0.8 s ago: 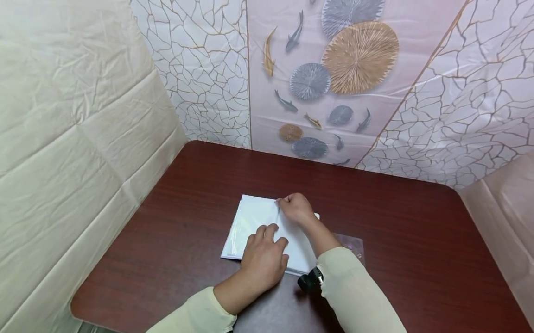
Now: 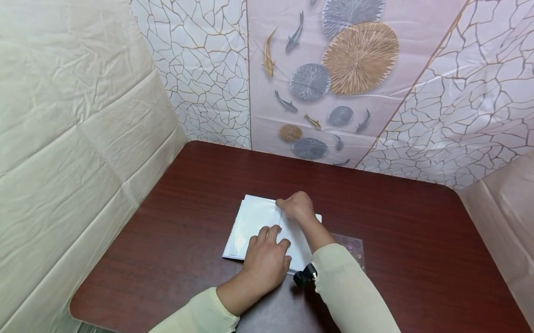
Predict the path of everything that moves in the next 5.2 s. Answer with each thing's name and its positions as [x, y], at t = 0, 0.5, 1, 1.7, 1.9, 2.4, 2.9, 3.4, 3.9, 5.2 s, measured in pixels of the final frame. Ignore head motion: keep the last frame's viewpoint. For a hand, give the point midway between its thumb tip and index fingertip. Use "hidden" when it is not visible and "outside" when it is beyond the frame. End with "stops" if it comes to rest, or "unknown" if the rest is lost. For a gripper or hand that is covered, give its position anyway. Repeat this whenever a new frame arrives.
left hand: [292, 250] [292, 250] [293, 249] [289, 246] [288, 246] [284, 241] [273, 239] [263, 249] [253, 250] [257, 240]
right hand: [287, 206] [288, 202] [293, 203] [301, 213] [305, 219] [314, 230] [318, 238] [311, 256] [309, 263] [312, 266]

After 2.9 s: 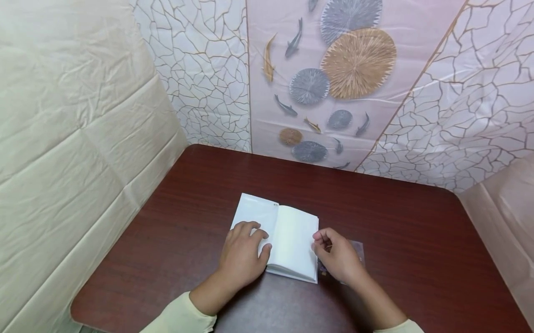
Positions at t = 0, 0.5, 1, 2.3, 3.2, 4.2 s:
notebook with green illustrated cover: [273, 239] [274, 239] [274, 239] [278, 236] [300, 236] [301, 243]
left hand: [273, 241] [263, 252] [253, 253] [256, 242] [292, 262] [291, 268]
right hand: [318, 240] [311, 258] [308, 265] [312, 269] [330, 252] [324, 266]

